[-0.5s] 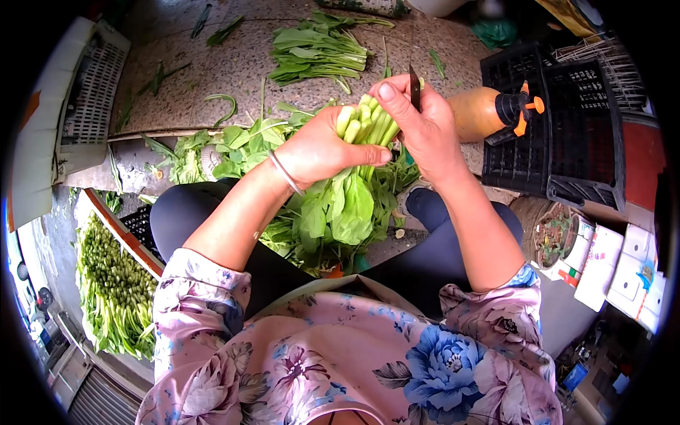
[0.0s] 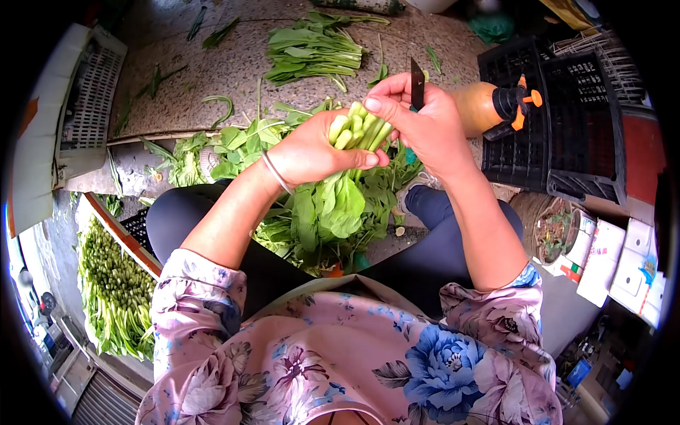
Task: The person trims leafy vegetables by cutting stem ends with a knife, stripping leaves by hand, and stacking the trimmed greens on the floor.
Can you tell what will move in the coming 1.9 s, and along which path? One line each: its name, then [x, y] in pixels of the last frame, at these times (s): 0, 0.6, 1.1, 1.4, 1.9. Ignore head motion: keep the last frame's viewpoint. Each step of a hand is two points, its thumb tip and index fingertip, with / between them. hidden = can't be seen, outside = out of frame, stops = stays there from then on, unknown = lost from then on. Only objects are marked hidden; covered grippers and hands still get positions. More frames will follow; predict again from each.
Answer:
bunch of leafy greens with pale stems: [348, 157] [359, 183] [357, 165] [362, 154] [365, 146]
small dark-bladed knife: [416, 87] [356, 93] [362, 78] [374, 73] [397, 65]
left hand: [378, 161]/[390, 137] [373, 190]/[381, 165] [369, 172]/[370, 151] [368, 166]/[368, 144] [377, 163]/[372, 143]
right hand: [372, 99]/[374, 99] [349, 98]/[348, 102] [357, 81]/[361, 81] [434, 47]/[415, 50] [370, 62]/[377, 64]

